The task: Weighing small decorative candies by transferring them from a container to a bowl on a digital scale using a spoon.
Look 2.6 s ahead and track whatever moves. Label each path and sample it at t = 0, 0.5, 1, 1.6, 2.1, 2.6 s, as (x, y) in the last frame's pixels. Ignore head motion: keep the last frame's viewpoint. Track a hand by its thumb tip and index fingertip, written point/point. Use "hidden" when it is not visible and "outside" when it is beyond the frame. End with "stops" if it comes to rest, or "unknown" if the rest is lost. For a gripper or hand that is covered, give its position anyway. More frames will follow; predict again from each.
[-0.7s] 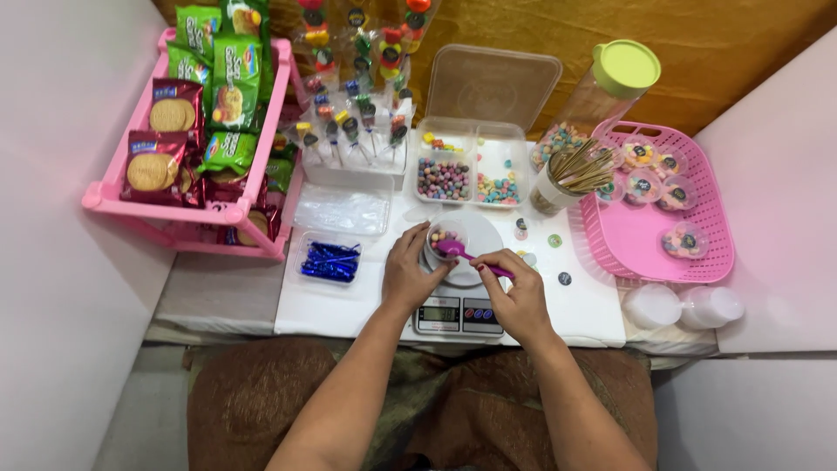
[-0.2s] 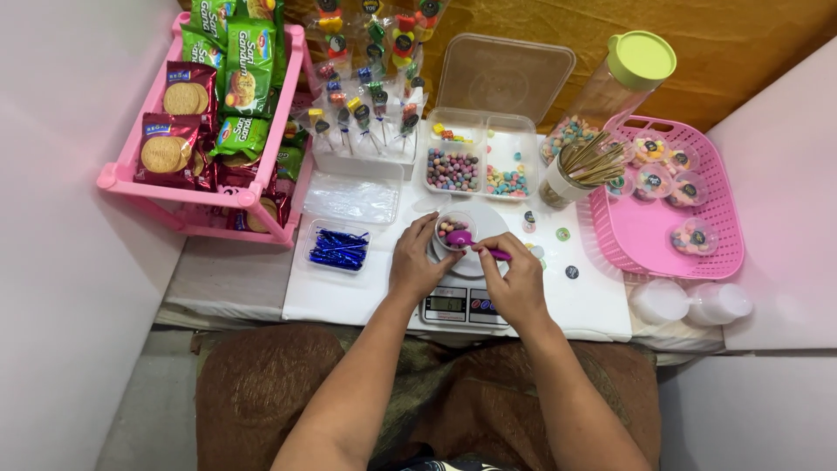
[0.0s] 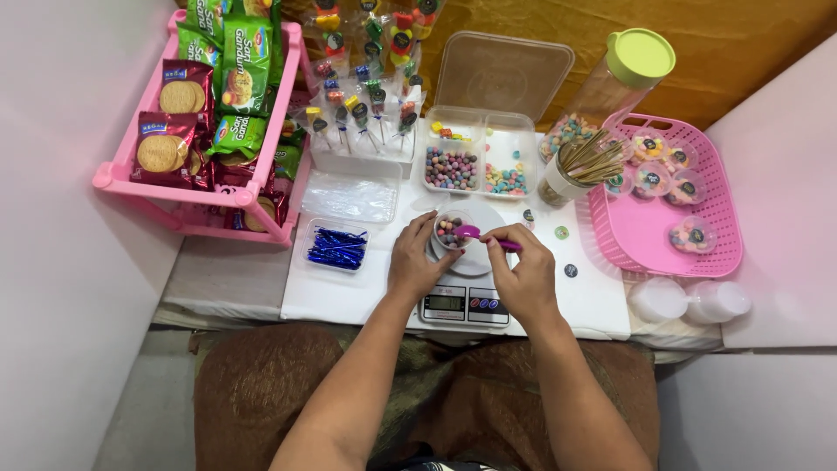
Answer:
purple plastic spoon: (488, 239) (489, 233) (484, 245) (469, 252) (479, 245) (478, 238)
right hand: (493, 236)/(483, 240) (501, 233)/(489, 233) (491, 244)/(479, 246) (475, 252)/(466, 255) (485, 246)/(473, 248) (484, 237)/(474, 237)

